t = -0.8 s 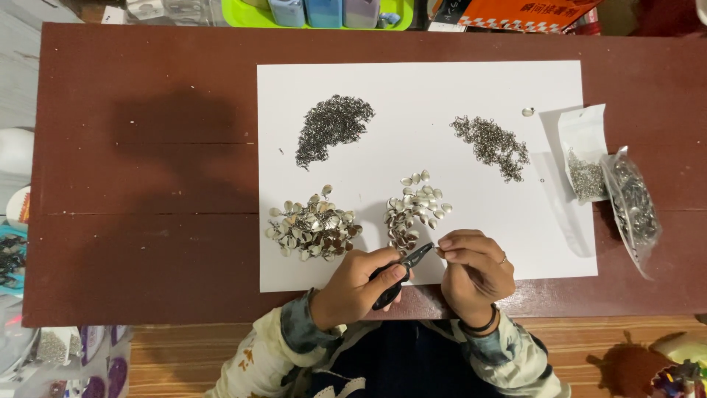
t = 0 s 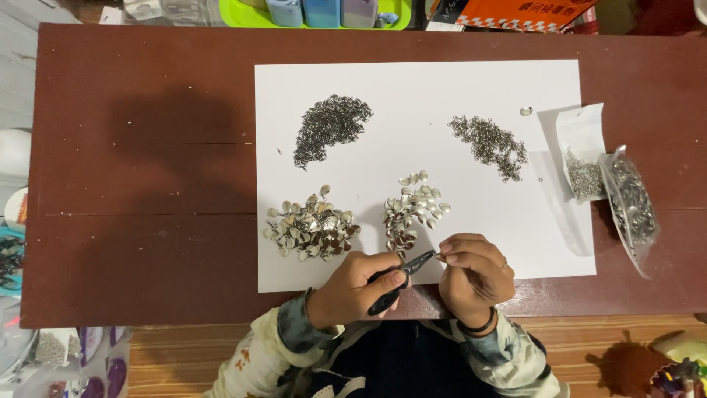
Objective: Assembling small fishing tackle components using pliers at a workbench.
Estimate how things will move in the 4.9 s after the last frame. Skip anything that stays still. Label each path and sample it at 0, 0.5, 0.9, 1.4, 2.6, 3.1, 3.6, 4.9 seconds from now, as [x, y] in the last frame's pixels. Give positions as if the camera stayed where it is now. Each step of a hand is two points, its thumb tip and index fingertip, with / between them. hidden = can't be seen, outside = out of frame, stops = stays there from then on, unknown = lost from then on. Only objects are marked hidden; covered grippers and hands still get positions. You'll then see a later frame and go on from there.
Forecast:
black-handled pliers: [399, 276] [398, 264] [397, 258] [393, 252] [386, 251] [385, 250] [383, 252] [366, 252]
small silver spinner blade with ring: [440, 258] [435, 240] [431, 238] [429, 237] [421, 238] [418, 241] [416, 241] [392, 238]
left hand: [406, 274]/[396, 300] [400, 263]/[395, 285] [393, 268]/[389, 265] [388, 260]/[386, 251] [365, 259]/[371, 248] [365, 258]/[369, 249] [370, 260]/[365, 260] [381, 253]/[376, 252]
right hand: [443, 241]/[447, 264] [435, 237]/[438, 235] [431, 238]/[436, 236] [435, 234]/[441, 231] [418, 234]/[413, 234] [416, 237]/[414, 239] [415, 239]/[410, 239] [396, 244]/[394, 241]

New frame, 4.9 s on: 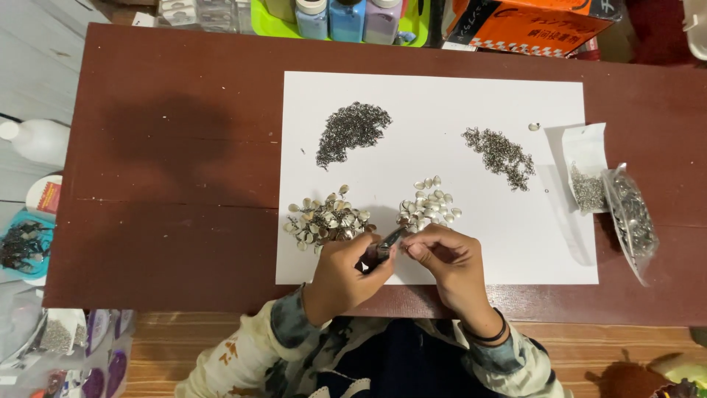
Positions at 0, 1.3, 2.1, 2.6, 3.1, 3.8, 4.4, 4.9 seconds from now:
black-handled pliers: [378, 252] [323, 205] [442, 171] [501, 154] [511, 155] [444, 244] [429, 252] [425, 249]
tiny dark metal swivel: hidden hidden hidden hidden [525, 162] [473, 222] [460, 232] [454, 229]
left hand: [392, 254]/[388, 253] [333, 213]/[320, 229] [483, 170]/[474, 171] [486, 164]/[478, 166] [510, 166]/[495, 165] [441, 255]/[445, 240] [426, 265]/[430, 245] [423, 262]/[427, 247]
right hand: [406, 246]/[404, 243] [386, 214]/[381, 207] [497, 173]/[508, 161] [499, 166]/[503, 165] [526, 162]/[529, 164] [471, 217]/[470, 219] [454, 236]/[460, 227] [448, 235]/[457, 228]

